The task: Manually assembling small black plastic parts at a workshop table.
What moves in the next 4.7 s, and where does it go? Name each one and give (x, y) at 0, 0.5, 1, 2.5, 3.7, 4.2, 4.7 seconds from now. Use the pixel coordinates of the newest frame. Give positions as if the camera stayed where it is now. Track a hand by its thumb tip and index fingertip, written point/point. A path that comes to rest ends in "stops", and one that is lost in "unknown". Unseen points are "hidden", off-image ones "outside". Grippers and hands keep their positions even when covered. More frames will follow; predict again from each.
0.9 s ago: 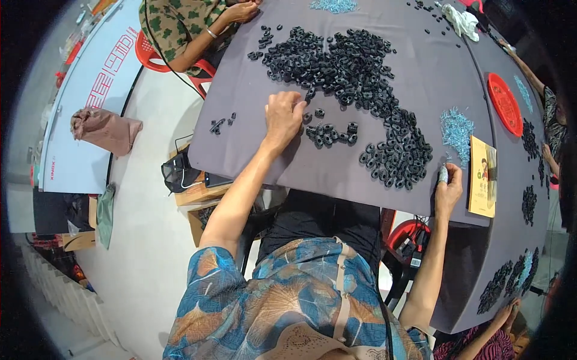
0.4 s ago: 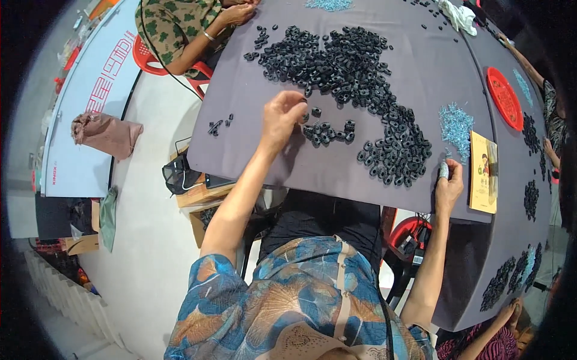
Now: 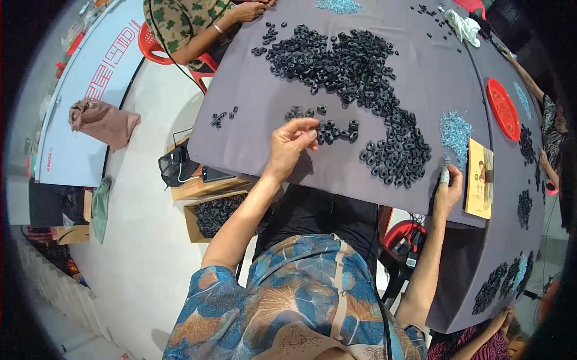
small black oval plastic shell: (317, 128) (326, 153) (332, 162) (326, 148) (326, 147) (325, 143) (327, 143)
left hand: (313, 132)/(317, 122) (326, 157)/(327, 148) (333, 168)/(336, 159) (326, 155)/(328, 145) (327, 154)/(328, 146) (325, 149)/(327, 141) (320, 145)/(327, 139)
right hand: (446, 175)/(448, 166) (372, 177)/(366, 167) (352, 172)/(346, 158) (353, 156)/(343, 142) (366, 113)/(360, 105) (357, 131)/(350, 120) (339, 153)/(335, 142)

